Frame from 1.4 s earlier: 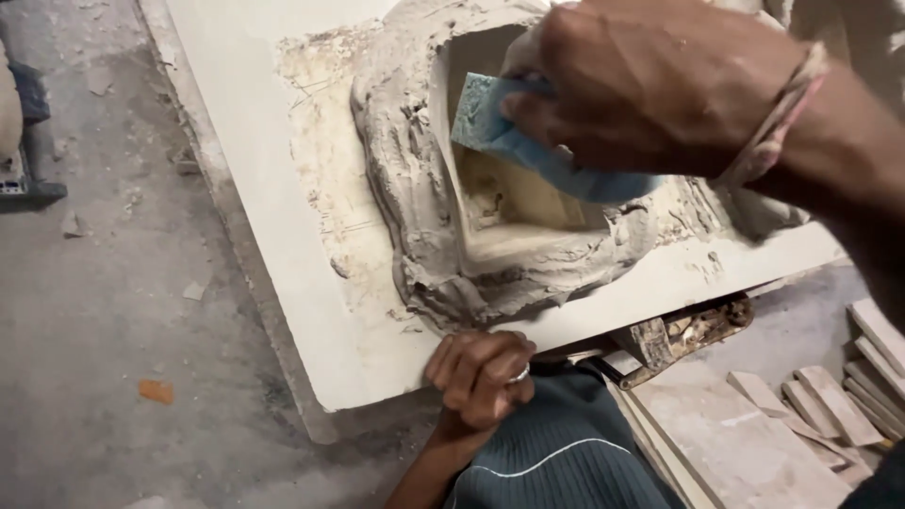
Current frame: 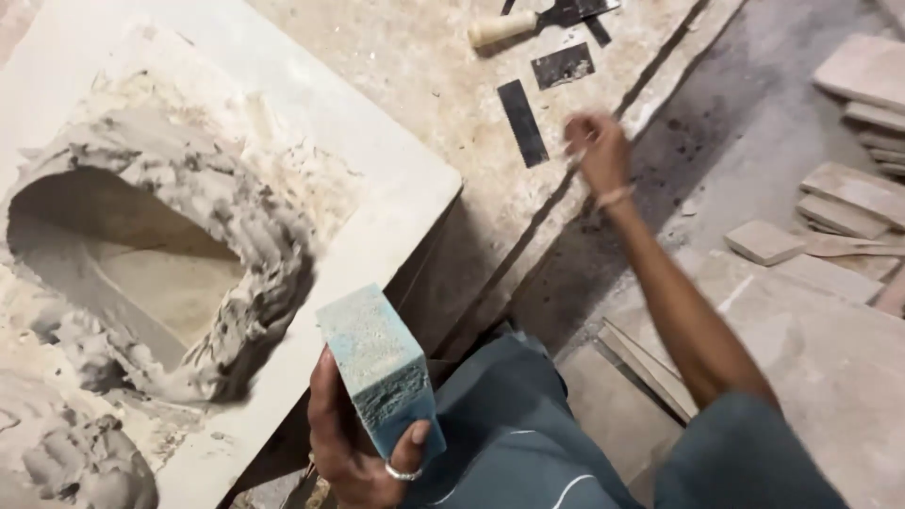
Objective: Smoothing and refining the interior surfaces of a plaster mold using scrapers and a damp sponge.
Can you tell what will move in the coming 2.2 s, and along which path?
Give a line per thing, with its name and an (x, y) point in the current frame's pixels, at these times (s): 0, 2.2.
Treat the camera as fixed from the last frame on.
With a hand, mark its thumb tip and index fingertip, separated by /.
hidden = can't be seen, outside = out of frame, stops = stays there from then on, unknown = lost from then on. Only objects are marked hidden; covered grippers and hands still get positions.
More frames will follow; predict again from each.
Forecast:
right hand: (571, 113)/(564, 124) (51, 460)/(52, 458)

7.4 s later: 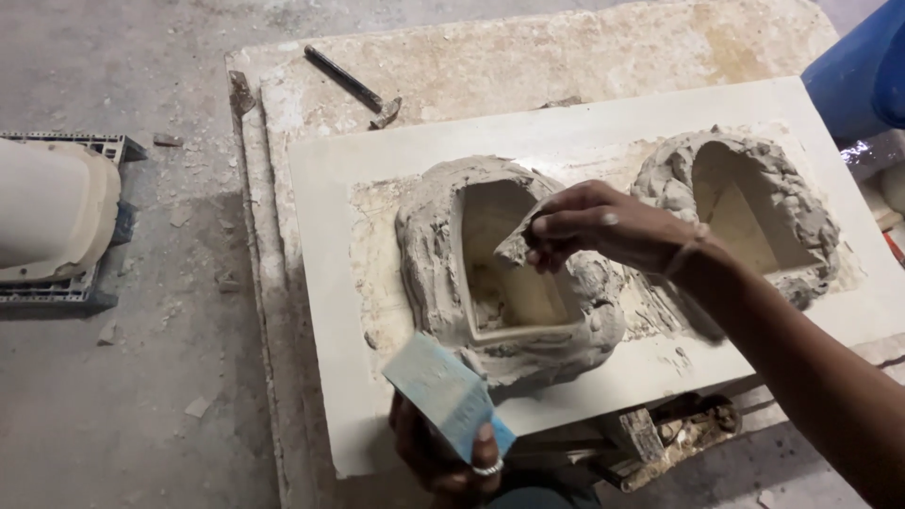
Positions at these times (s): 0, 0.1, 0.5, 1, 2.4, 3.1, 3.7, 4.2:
blue clay-stained sponge: hidden (431, 390) (408, 362) (395, 351) stops
small black scraper blade: (523, 239) (531, 242) (545, 265) (559, 355) hidden hidden hidden hidden
right hand: (539, 230)/(529, 245) (555, 227)/(544, 246) (579, 266)/(556, 281) (573, 375)/(549, 373) (500, 239)/(509, 251) (483, 267)/(487, 267) (503, 300)/(511, 303) (496, 302)/(500, 300)

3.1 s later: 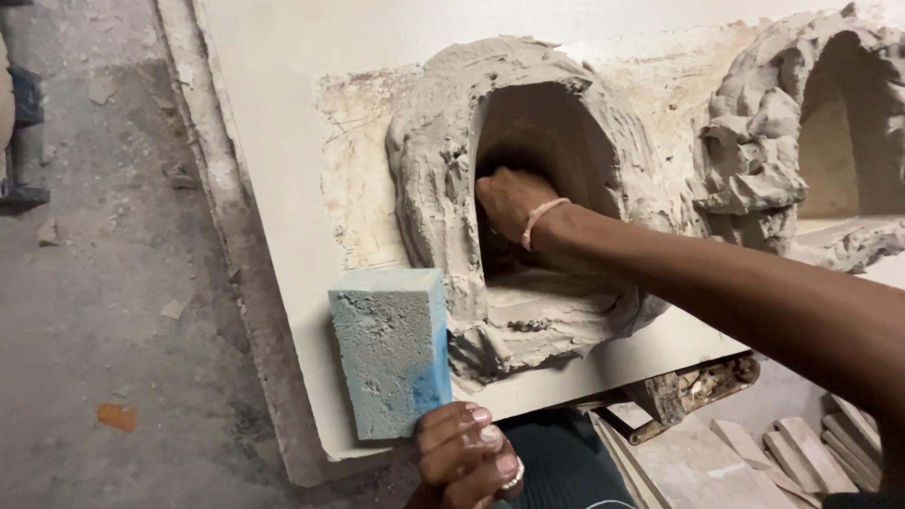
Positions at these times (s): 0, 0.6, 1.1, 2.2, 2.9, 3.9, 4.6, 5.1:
small black scraper blade: hidden hidden hidden hidden hidden hidden (630, 339) outside
left hand: (516, 457)/(510, 456) (526, 438)/(510, 454) (520, 462)/(502, 451) (517, 441)/(503, 440) (500, 368)/(496, 367) (515, 434)/(519, 434) (579, 433)/(551, 383) outside/(707, 477)
right hand: (493, 210)/(497, 209) (515, 251)/(522, 255) (507, 254)/(511, 251) (510, 234)/(517, 232) (516, 265)/(521, 251) (509, 252)/(517, 240) (665, 378)/(625, 324) outside/(695, 464)

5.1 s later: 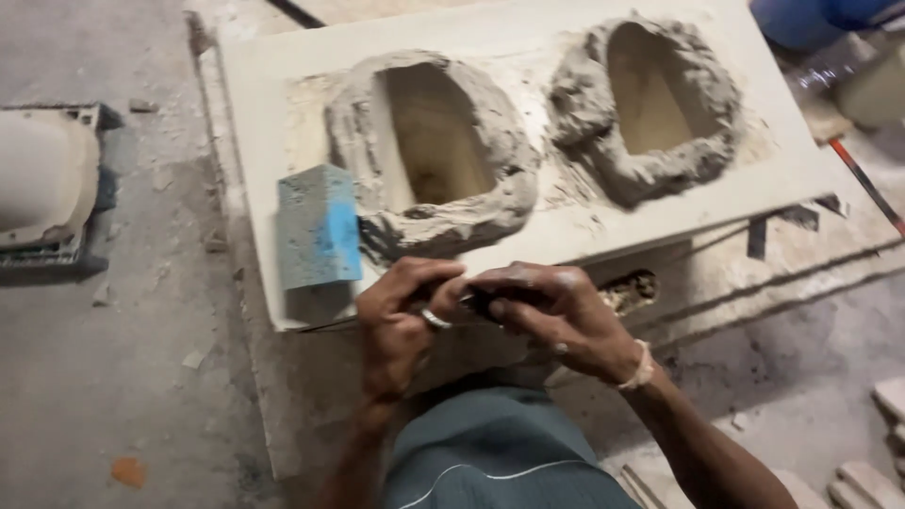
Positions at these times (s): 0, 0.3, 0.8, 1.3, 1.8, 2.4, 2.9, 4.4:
small black scraper blade: (479, 300) (477, 311) (515, 207) (410, 112) (383, 110) (393, 180) (394, 168) hidden
left hand: (464, 284)/(459, 266) (363, 313)/(370, 300) (236, 321)/(134, 343) (322, 291)/(270, 283) (318, 292)/(272, 284) (322, 283)/(286, 274) (327, 279)/(292, 270) (315, 282)/(280, 276)
right hand: (500, 308)/(479, 281) (510, 323)/(487, 298) (515, 234)/(510, 200) (416, 122)/(416, 118) (397, 113)/(395, 103) (399, 159)/(402, 165) (404, 164)/(404, 163) (434, 187)/(443, 193)

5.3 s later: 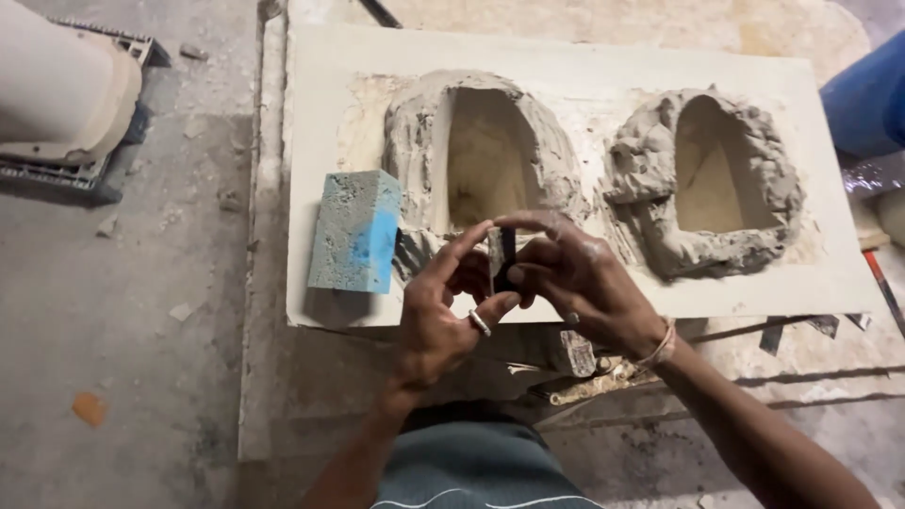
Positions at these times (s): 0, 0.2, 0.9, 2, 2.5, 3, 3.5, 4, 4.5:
small black scraper blade: (502, 257) (503, 271) (511, 297) hidden hidden hidden hidden hidden (449, 224)
left hand: (519, 301)/(487, 221) (514, 310)/(493, 238) (270, 316)/(272, 298) (305, 300)/(273, 295) (300, 301)/(276, 293) (297, 299)/(275, 288) (295, 294)/(276, 283) (300, 291)/(283, 282) (303, 292)/(286, 282)
right hand: (519, 274)/(502, 219) (528, 291)/(509, 237) (525, 303)/(487, 262) (483, 106)/(485, 113) (476, 141)/(476, 141) (500, 182)/(501, 177) (505, 217)/(513, 220) (491, 216)/(504, 218) (459, 217)/(466, 222)

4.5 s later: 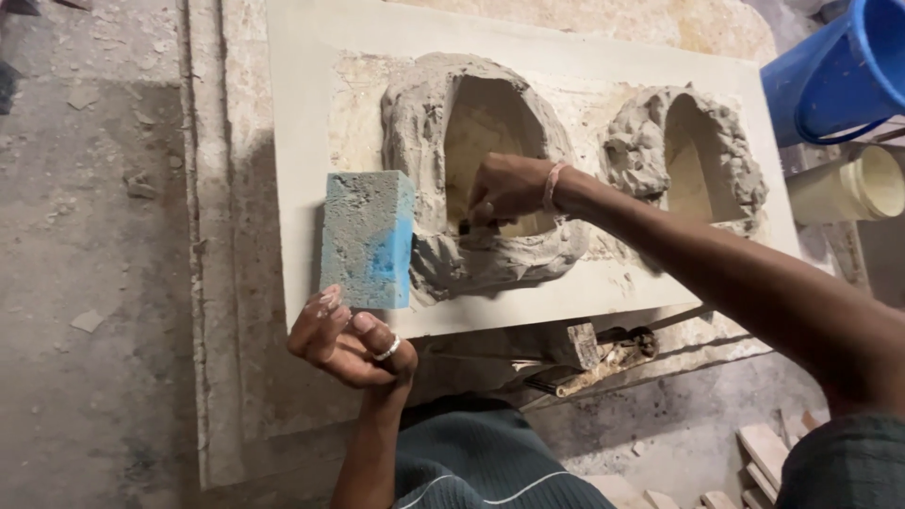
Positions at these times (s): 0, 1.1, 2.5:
small black scraper blade: (472, 226) hidden (585, 354)
left hand: (360, 316)/(343, 307) (373, 330)/(360, 321) (486, 281)/(470, 259)
right hand: (484, 219)/(489, 223) (458, 214)/(459, 216) (591, 306)/(559, 292)

